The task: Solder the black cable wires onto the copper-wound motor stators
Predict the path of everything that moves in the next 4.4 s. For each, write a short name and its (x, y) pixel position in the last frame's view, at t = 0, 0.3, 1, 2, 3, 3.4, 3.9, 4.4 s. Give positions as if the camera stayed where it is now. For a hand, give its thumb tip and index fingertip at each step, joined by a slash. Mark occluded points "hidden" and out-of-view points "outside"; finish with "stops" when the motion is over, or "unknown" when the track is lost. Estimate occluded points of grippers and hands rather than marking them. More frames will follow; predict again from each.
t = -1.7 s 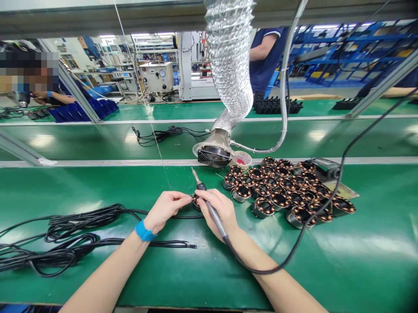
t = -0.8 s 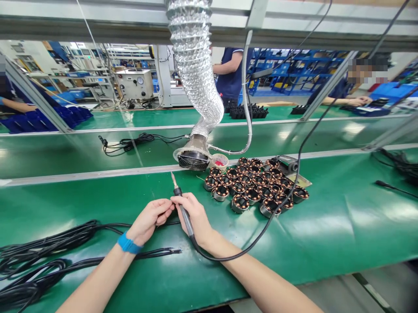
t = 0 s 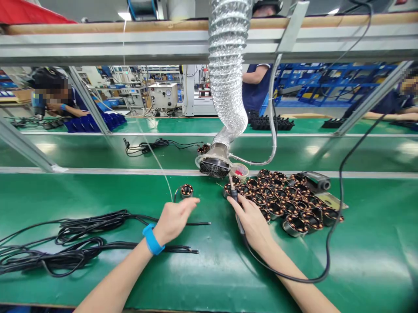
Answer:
soldering iron: (237, 207) (226, 214) (215, 213) stops
copper-wound motor stator: (230, 192) (222, 210) (207, 208) stops
bundled black cable: (93, 224) (93, 224) (104, 221) (106, 220) (104, 220) (104, 220) (113, 214) (113, 214)
left hand: (192, 203)/(196, 202) (201, 231)/(195, 231) (201, 204)/(199, 213) (196, 201)/(195, 210) (202, 208)/(197, 215) (202, 200)/(199, 210) (166, 299)/outside unknown
right hand: (242, 212)/(229, 198) (228, 217)/(216, 204) (207, 214)/(205, 200) (207, 216)/(206, 202) (206, 217)/(206, 203) (206, 217)/(206, 202) (204, 214)/(206, 201) (203, 214)/(205, 200)

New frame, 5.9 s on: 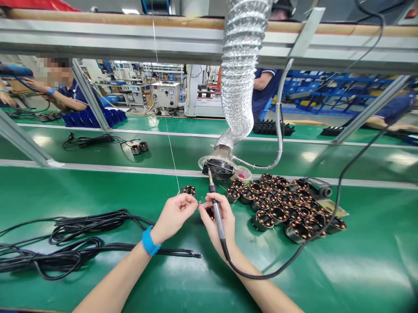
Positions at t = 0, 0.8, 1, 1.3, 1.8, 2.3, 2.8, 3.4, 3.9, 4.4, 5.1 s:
soldering iron: (216, 210) (214, 212) (214, 213) (212, 213) (235, 216) (233, 217) (237, 218) (235, 217) (209, 208) (209, 211) (215, 210)
bundled black cable: (91, 223) (98, 220) (100, 220) (102, 218) (104, 217) (104, 217) (105, 217) (105, 217) (105, 217) (102, 218) (102, 219)
left hand: (198, 203)/(197, 207) (201, 214)/(199, 220) (200, 211)/(197, 217) (198, 206)/(195, 212) (197, 203)/(193, 208) (197, 203)/(193, 208) (197, 202)/(193, 207) (198, 202)/(193, 208) (199, 205)/(195, 212) (199, 204)/(192, 211) (196, 206)/(194, 212)
right hand: (203, 207)/(207, 197) (205, 210)/(202, 202) (205, 210)/(202, 202) (206, 209)/(201, 199) (220, 208)/(214, 208) (218, 209)/(212, 210) (221, 209)/(215, 209) (219, 208)/(213, 207) (204, 206)/(198, 193) (204, 208)/(198, 197) (207, 209)/(203, 195)

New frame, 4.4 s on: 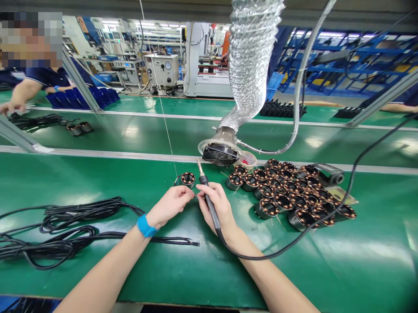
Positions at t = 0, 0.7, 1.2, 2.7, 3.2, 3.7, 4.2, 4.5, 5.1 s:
soldering iron: (209, 201) (216, 199) (220, 200) (246, 210) (229, 206) (210, 204) (210, 207) (219, 205) (246, 219)
left hand: (198, 192)/(191, 200) (195, 195)/(192, 200) (197, 196)/(195, 202) (199, 195)/(193, 202) (200, 194)/(194, 202) (201, 197)/(199, 202) (201, 198)/(197, 205) (198, 197)/(194, 205) (198, 202)/(194, 208)
right hand: (203, 197)/(197, 186) (207, 198)/(203, 183) (211, 192)/(209, 182) (229, 199)/(218, 201) (216, 196)/(210, 189) (205, 200)/(197, 188) (204, 203)/(196, 192) (210, 199)/(206, 188) (227, 206)/(216, 213)

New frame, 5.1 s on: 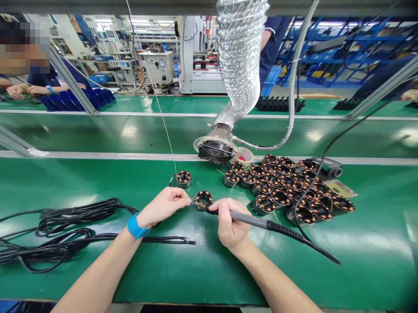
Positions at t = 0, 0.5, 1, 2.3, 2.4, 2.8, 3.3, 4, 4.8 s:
soldering iron: (239, 217) (238, 215) (241, 214) (242, 216) (242, 216) (237, 214) (205, 198) stops
right hand: (221, 203)/(210, 211) (221, 202)/(210, 209) (224, 201)/(211, 208) (225, 202)/(212, 207) (225, 202)/(213, 207) (222, 200)/(211, 201) (196, 204)/(195, 182) (201, 203)/(196, 182) (202, 203)/(196, 181)

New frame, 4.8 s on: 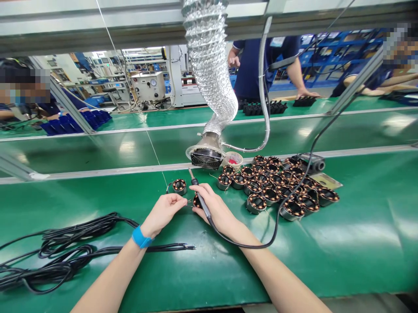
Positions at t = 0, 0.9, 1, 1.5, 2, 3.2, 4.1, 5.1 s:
soldering iron: (201, 200) (199, 204) (200, 205) (210, 199) (215, 204) (218, 198) (214, 204) (220, 203)
copper-wound motor stator: (179, 187) (179, 187) (179, 187) (179, 187) (179, 187) (166, 143) (144, 147) (144, 147)
copper-wound motor stator: (199, 202) (188, 205) (189, 206) (195, 204) (195, 204) (171, 147) (148, 151) (148, 151)
bundled black cable: (80, 232) (26, 248) (20, 251) (39, 266) (89, 266) (49, 229) (96, 199) (99, 149)
left hand: (190, 199)/(186, 207) (190, 200)/(189, 209) (188, 196)/(188, 206) (186, 194)/(186, 203) (176, 184)/(172, 187) (176, 160)/(172, 158) (109, 205)/(102, 201) (168, 239)/(167, 246)
right hand: (197, 208)/(189, 187) (197, 204)/(185, 194) (196, 204)/(185, 194) (204, 199)/(200, 185) (210, 200)/(206, 188) (210, 196)/(209, 187) (206, 200)/(204, 190) (211, 201)/(207, 188)

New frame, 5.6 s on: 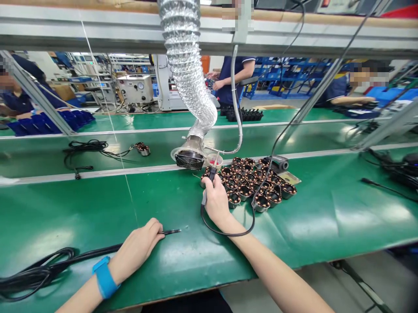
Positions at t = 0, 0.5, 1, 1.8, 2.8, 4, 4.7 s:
soldering iron: (209, 183) (206, 185) (194, 196) (198, 200) (198, 200) (199, 198) (194, 197)
copper-wound motor stator: (208, 177) (208, 184) (187, 200) (189, 202) (191, 200) (188, 200) (187, 199)
bundled black cable: (41, 272) (48, 270) (48, 270) (48, 270) (48, 270) (49, 268) (56, 265)
left hand: (164, 234)/(162, 237) (173, 213)/(176, 222) (177, 199)/(177, 207) (185, 191)/(185, 198) (184, 193)/(185, 201) (183, 243)/(179, 243) (177, 200)/(180, 204)
right hand: (210, 189)/(201, 179) (204, 193)/(198, 185) (192, 202)/(184, 198) (189, 206)/(188, 199) (188, 206)/(189, 199) (189, 206)/(191, 198) (182, 202)/(183, 198)

